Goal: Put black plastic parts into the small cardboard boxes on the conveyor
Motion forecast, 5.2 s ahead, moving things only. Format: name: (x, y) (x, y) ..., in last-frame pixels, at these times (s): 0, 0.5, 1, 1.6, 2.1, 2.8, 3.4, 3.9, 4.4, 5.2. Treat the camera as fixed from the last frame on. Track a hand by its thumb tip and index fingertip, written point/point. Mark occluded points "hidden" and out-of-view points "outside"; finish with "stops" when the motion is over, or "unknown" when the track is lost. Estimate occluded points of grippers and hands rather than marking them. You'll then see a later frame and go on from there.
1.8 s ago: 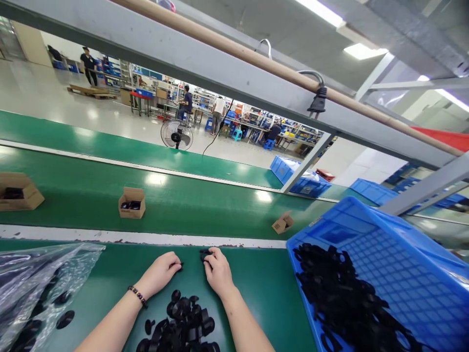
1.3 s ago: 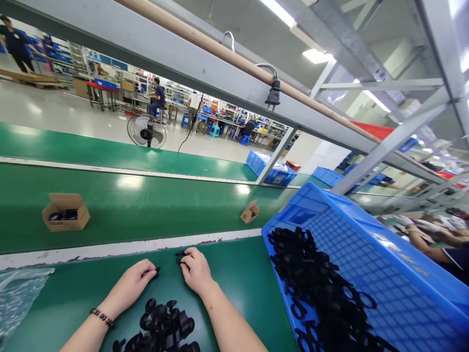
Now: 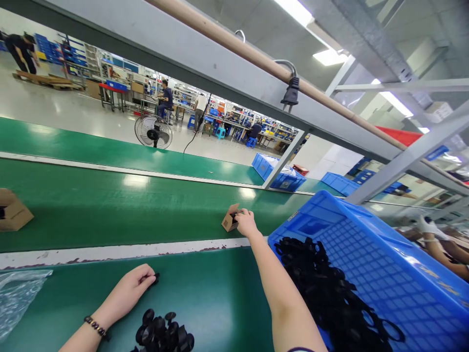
black plastic ring strap: (236, 216) (225, 218) (207, 222) hidden hidden hidden hidden hidden hidden hidden
small black plastic cap: (156, 278) (156, 277) (156, 277) (171, 240) hidden hidden hidden hidden hidden hidden
small black plastic cap: hidden hidden hidden hidden hidden outside (129, 304) (151, 272) (155, 270) (163, 279)
black plastic ring strap: hidden hidden hidden hidden hidden hidden hidden hidden (190, 300) (191, 270)
left hand: (155, 275)/(151, 284) (155, 275)/(151, 283) (153, 274)/(150, 282) (170, 239)/(170, 243) (143, 238)/(147, 236) outside (129, 301)/(126, 304) (152, 269)/(150, 273) (154, 267)/(153, 271) (159, 280)/(163, 284)
right hand: (241, 223)/(235, 221) (229, 225)/(224, 219) (209, 232)/(207, 221) (202, 247)/(200, 235) (200, 246)/(196, 240) (199, 247)/(193, 245) (194, 253)/(192, 258) (192, 321)/(196, 323) (195, 308)/(194, 308) (194, 275)/(191, 278)

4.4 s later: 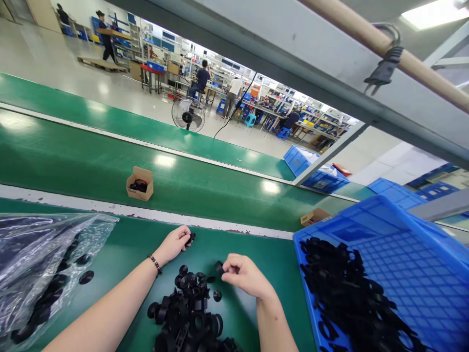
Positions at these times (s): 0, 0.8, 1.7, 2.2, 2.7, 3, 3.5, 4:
small black plastic cap: (191, 238) (197, 247) (196, 244) (196, 246) (196, 246) (196, 246) (232, 220) hidden
black plastic ring strap: (220, 269) (220, 245) (219, 242) (267, 221) (261, 213) (260, 208) hidden hidden
left hand: (191, 236)/(190, 238) (194, 247)/(197, 251) (194, 243)/(192, 247) (193, 245)/(191, 248) (192, 244)/(191, 248) (193, 244)/(191, 247) (231, 219)/(230, 223) (221, 216)/(222, 215)
right hand: (225, 276)/(223, 276) (223, 250)/(219, 252) (226, 250)/(220, 248) (268, 226)/(265, 225) (261, 216)/(259, 215) (262, 218)/(258, 208) (259, 228)/(256, 222) (252, 227)/(248, 222)

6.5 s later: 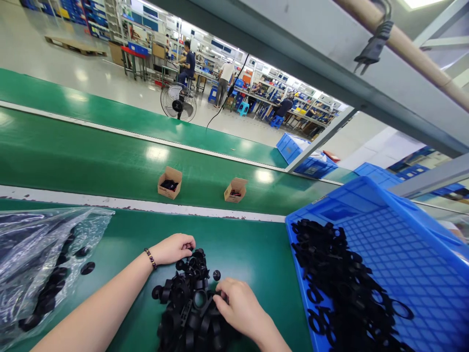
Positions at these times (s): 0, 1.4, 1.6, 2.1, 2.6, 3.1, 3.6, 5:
small black plastic cap: (190, 248) (190, 212) (194, 187) (182, 183) hidden hidden hidden hidden
black plastic ring strap: (219, 296) (203, 186) (200, 186) hidden hidden hidden hidden hidden
small black plastic cap: hidden hidden hidden hidden hidden (197, 251) (189, 233) (194, 233)
black plastic ring strap: hidden hidden hidden hidden hidden hidden (225, 308) (218, 227)
left hand: (191, 253)/(194, 252) (189, 214)/(193, 215) (193, 188)/(195, 191) (176, 186)/(182, 183) (184, 253)/(186, 255) (195, 246)/(196, 253) (191, 231)/(189, 233) (192, 231)/(191, 236)
right hand: (219, 296)/(219, 297) (209, 194)/(206, 193) (203, 193)/(201, 191) (198, 193)/(193, 186) (236, 243)/(230, 242) (224, 279)/(218, 276) (236, 305)/(222, 311) (220, 232)/(218, 230)

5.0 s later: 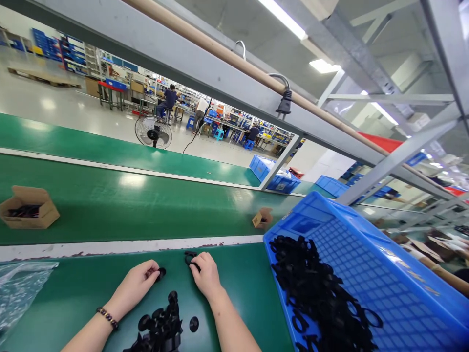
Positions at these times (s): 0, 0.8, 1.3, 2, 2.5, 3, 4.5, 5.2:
small black plastic cap: (161, 273) (160, 273) (160, 274) (160, 273) (160, 272) (213, 214) hidden hidden
black plastic ring strap: (191, 259) (190, 257) (242, 218) (226, 219) hidden hidden hidden hidden
black plastic ring strap: hidden hidden hidden hidden hidden hidden outside (232, 247)
left hand: (159, 270)/(158, 277) (158, 272)/(159, 272) (158, 271)/(159, 275) (157, 270)/(158, 274) (159, 271)/(158, 275) (211, 211)/(210, 210) (169, 269)/(165, 273) (168, 266)/(165, 269)
right hand: (193, 265)/(191, 264) (194, 264)/(188, 263) (247, 223)/(244, 222) (226, 226)/(223, 222) (221, 246)/(219, 236) (223, 243)/(218, 237) outside (238, 256)/(231, 257)

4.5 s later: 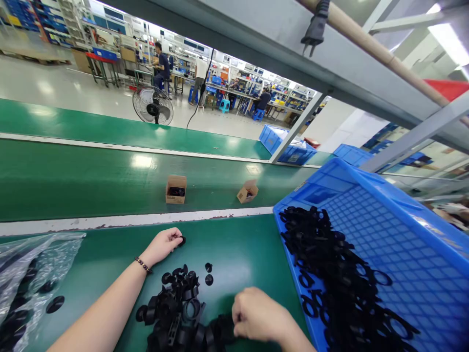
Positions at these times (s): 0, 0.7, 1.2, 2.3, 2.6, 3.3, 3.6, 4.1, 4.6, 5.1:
small black plastic cap: (182, 240) (182, 237) (183, 236) (196, 210) (188, 190) hidden hidden hidden hidden hidden
black plastic ring strap: (232, 325) (242, 218) (226, 190) hidden hidden hidden hidden hidden hidden hidden
small black plastic cap: hidden hidden hidden hidden hidden hidden (187, 265) (181, 243) (176, 242) (176, 234)
black plastic ring strap: hidden hidden hidden hidden hidden hidden hidden hidden (194, 308) (229, 245)
left hand: (184, 237)/(181, 240) (182, 235)/(181, 238) (182, 234)/(182, 237) (193, 211)/(196, 212) (184, 190)/(190, 187) (178, 270)/(183, 268) (185, 268)/(190, 270) (179, 242)/(179, 244) (177, 240)/(175, 244) (176, 233)/(176, 236)
right hand: (235, 326)/(235, 327) (249, 225)/(242, 227) (229, 194)/(226, 196) (225, 218)/(220, 212) (226, 215)/(220, 211) (223, 215)/(217, 214) (223, 216)/(217, 214) (216, 233)/(211, 234) (194, 320)/(202, 318) (236, 248)/(233, 252)

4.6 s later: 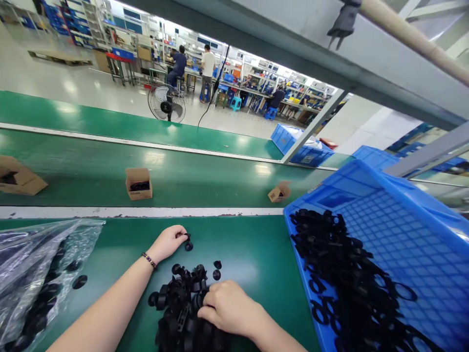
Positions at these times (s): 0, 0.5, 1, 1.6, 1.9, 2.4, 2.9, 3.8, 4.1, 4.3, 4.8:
small black plastic cap: (187, 237) (187, 229) (192, 236) (192, 236) (192, 235) (192, 237) (226, 186) hidden hidden hidden hidden
black plastic ring strap: (202, 301) (238, 244) (238, 238) (253, 189) (244, 192) hidden hidden hidden hidden hidden hidden
small black plastic cap: (188, 246) (188, 246) (188, 246) (188, 246) (188, 246) (188, 246) (188, 246) (187, 246) (181, 260) (181, 260) (189, 234)
left hand: (187, 235)/(186, 238) (187, 228)/(186, 231) (191, 234)/(190, 238) (191, 233)/(189, 238) (192, 233)/(189, 237) (192, 234)/(190, 239) (225, 185)/(226, 187) (192, 246)/(192, 248) (184, 260)/(183, 265) (182, 263)/(183, 266) (190, 233)/(190, 235)
right hand: (203, 312)/(210, 311) (245, 248)/(242, 251) (237, 243)/(237, 247) (258, 192)/(255, 193) (248, 197)/(245, 195) (244, 211)/(243, 196) (244, 212)/(239, 207) (242, 211)/(236, 208) (241, 211)/(235, 208) (241, 211)/(235, 208) (226, 238)/(223, 240)

